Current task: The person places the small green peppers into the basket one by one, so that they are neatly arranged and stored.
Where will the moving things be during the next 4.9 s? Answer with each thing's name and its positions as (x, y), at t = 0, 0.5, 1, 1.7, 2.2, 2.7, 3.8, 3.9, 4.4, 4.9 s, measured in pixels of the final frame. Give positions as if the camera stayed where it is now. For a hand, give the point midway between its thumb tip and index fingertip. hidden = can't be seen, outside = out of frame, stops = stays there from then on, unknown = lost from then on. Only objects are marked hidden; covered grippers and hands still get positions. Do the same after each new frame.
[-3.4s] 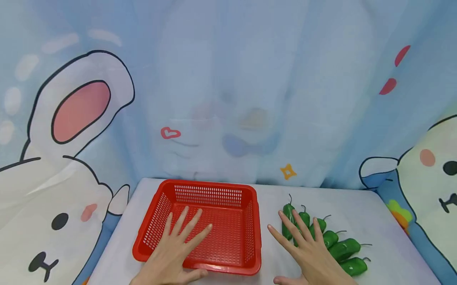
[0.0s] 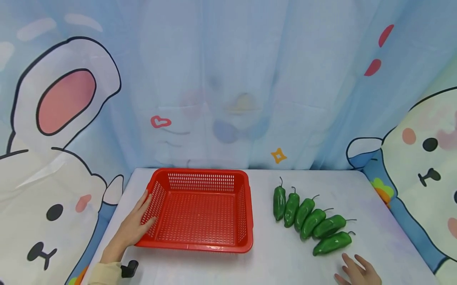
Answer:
small green pepper: (333, 243) (333, 243) (330, 241) (329, 242) (332, 244) (343, 224) (296, 199) (292, 198) (260, 187) (231, 185)
right hand: (363, 255) (355, 246) (348, 237) (350, 235) (357, 238) (365, 213) (316, 186) (310, 184) (278, 176) (249, 174)

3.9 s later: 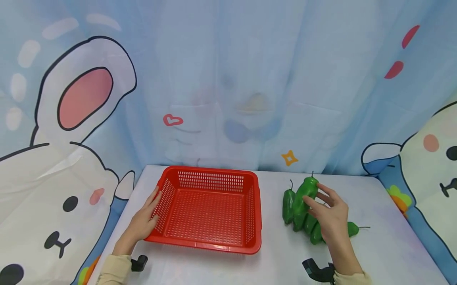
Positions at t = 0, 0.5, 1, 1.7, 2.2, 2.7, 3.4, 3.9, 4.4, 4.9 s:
small green pepper: (304, 202) (271, 188) (243, 185) (196, 188) (177, 202) (173, 210) (172, 215) stops
right hand: (322, 188) (288, 178) (259, 176) (211, 178) (194, 192) (189, 200) (187, 204) (189, 200) (193, 187) (196, 180)

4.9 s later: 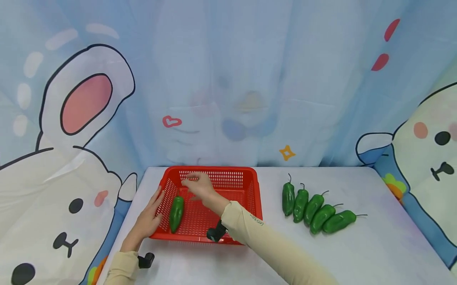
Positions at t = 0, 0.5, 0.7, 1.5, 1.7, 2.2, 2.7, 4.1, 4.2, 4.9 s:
right hand: (197, 177) (216, 172) (225, 174) (271, 178) (283, 180) (308, 189) (340, 201) (360, 217) (360, 217) (355, 213)

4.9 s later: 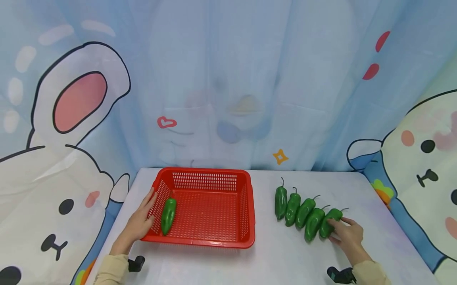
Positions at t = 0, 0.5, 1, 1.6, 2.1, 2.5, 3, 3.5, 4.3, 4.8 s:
small green pepper: (331, 223) (330, 223) (330, 224) (335, 223) (325, 208) (300, 197) (267, 188) (239, 187) (203, 191) (188, 201)
right hand: (345, 216) (347, 219) (349, 220) (353, 216) (343, 201) (318, 191) (285, 180) (257, 179) (221, 184) (207, 193)

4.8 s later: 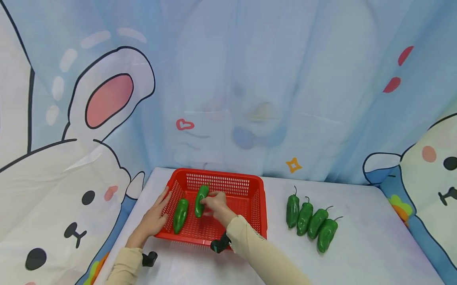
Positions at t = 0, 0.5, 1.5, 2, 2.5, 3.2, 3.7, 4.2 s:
small green pepper: (201, 201) (198, 207) (192, 213) stops
right hand: (219, 195) (214, 201) (214, 198) (215, 184) (235, 172) (294, 174) (343, 186) (355, 209)

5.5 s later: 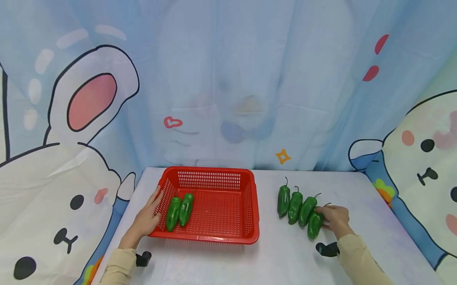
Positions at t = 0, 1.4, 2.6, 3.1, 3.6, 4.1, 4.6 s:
small green pepper: (315, 224) (288, 188) (199, 197) (194, 207) (193, 211) stops
right hand: (331, 207) (307, 172) (216, 181) (213, 189) (213, 193) (213, 193) (213, 186)

